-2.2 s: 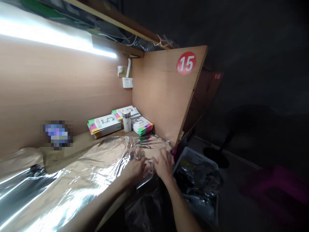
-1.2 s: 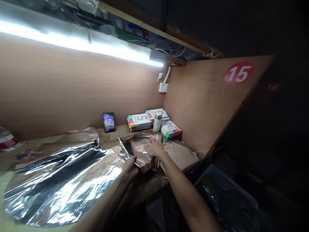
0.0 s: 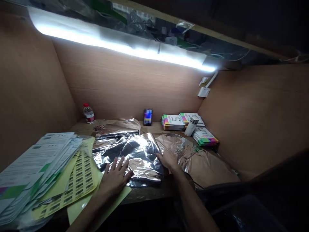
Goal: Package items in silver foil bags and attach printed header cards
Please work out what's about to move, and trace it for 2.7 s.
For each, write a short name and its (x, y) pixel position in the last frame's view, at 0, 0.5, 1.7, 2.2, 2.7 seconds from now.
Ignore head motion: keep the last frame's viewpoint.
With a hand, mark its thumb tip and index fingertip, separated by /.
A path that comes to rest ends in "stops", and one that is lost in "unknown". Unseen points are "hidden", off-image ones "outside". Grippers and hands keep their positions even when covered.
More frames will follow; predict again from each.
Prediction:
silver foil balloon: (131, 158) (136, 144) (136, 160) (141, 157) (159, 167)
left hand: (130, 172)/(129, 162) (111, 143)/(112, 139) (107, 131)/(103, 133) (137, 144)/(146, 139) (148, 182)/(151, 166)
right hand: (156, 153)/(159, 155) (142, 112)/(146, 117) (153, 121)/(150, 116) (133, 129)/(138, 127) (184, 163)/(185, 167)

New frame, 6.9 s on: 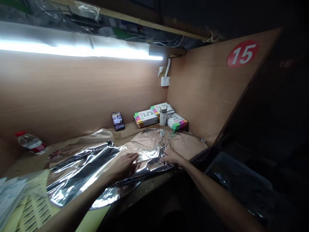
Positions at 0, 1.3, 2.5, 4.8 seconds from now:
silver foil balloon: (143, 162) (133, 185) (119, 181) (92, 209)
left hand: (139, 165)/(140, 158) (123, 170)/(129, 167) (110, 192)/(118, 173) outside/(65, 206)
right hand: (162, 159)/(164, 157) (132, 163)/(132, 165) (119, 177)/(123, 166) (97, 183)/(98, 182)

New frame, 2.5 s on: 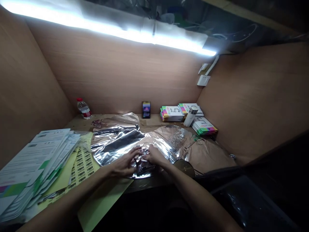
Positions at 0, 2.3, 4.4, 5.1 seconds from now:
silver foil balloon: (142, 162) (130, 176) (134, 205) (134, 199)
white printed card sleeve with colorful stripe: (29, 162) (105, 190) (101, 174) (114, 163)
left hand: (136, 169)/(144, 155) (88, 186)/(109, 166) (98, 175)/(124, 155) (110, 169)/(130, 151)
right hand: (143, 159)/(146, 151) (137, 158)/(135, 157) (138, 179)/(135, 178) (133, 169)/(144, 175)

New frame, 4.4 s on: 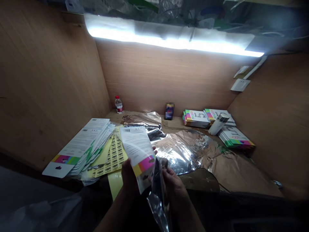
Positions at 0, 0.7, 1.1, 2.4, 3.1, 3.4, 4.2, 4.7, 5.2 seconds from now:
silver foil balloon: (158, 193) (156, 189) (156, 171) hidden hidden hidden hidden hidden hidden
white printed card sleeve with colorful stripe: (139, 157) (147, 152) (147, 149) (172, 167) (172, 166) (172, 170) (172, 162) (171, 162) (169, 161)
left hand: (132, 159)/(150, 148) (139, 157)/(155, 146) (140, 148)/(158, 146) (172, 150)/(170, 139) (182, 164)/(177, 148) (182, 162)/(178, 148) (167, 173)/(165, 178) (168, 169)/(168, 169) (131, 156)/(138, 155)
right hand: (163, 172)/(159, 171) (157, 162)/(166, 171) (158, 177)/(149, 162) (164, 195)/(165, 188) (176, 117)/(173, 112) (174, 139)/(171, 136) (178, 175)/(180, 177) (178, 175)/(177, 170) (148, 176)/(141, 175)

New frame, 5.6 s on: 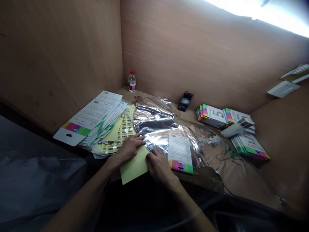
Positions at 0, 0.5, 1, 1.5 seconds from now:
left hand: (141, 144)/(148, 143) (142, 144)/(148, 143) (145, 145)/(151, 143) (171, 171)/(178, 165)
right hand: (149, 160)/(147, 162) (149, 157)/(148, 158) (183, 156)/(184, 161) (184, 161)/(183, 161)

